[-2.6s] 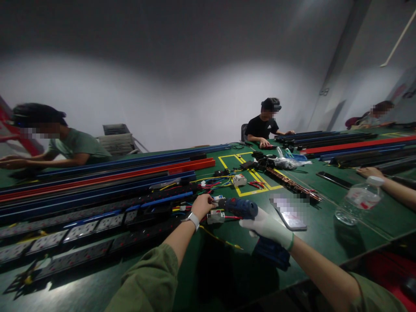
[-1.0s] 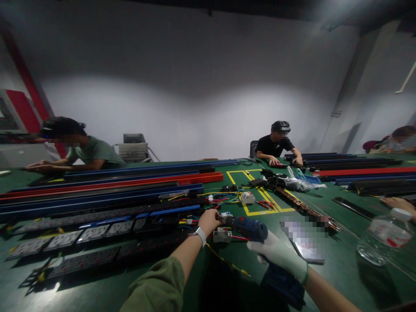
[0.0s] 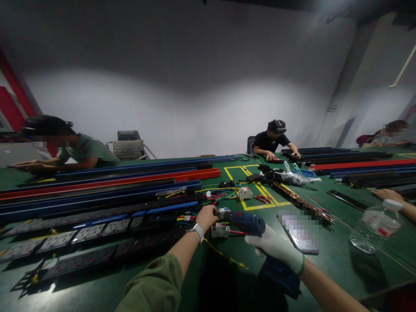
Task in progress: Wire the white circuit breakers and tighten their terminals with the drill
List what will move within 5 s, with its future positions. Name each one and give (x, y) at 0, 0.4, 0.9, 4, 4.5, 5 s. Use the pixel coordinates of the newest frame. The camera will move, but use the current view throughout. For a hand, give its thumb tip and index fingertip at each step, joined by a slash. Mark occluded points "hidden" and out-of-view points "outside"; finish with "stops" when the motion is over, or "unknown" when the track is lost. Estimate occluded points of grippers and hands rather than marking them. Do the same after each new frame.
blue cordless drill: (252, 225) (251, 225) (251, 225) hidden (263, 189) (263, 189)
short red wire: hidden hidden hidden hidden (242, 206) (235, 214)

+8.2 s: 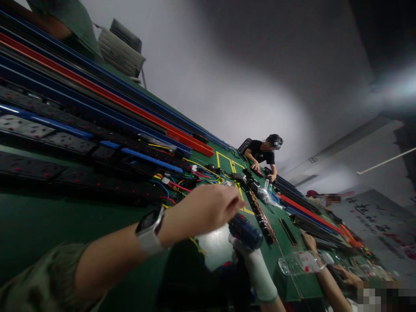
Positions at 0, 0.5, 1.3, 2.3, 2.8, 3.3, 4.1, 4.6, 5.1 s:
left hand: (234, 216)/(234, 213) (198, 196)/(209, 196) (203, 196)/(208, 200) (202, 199)/(208, 200) (202, 201)/(209, 200) unknown

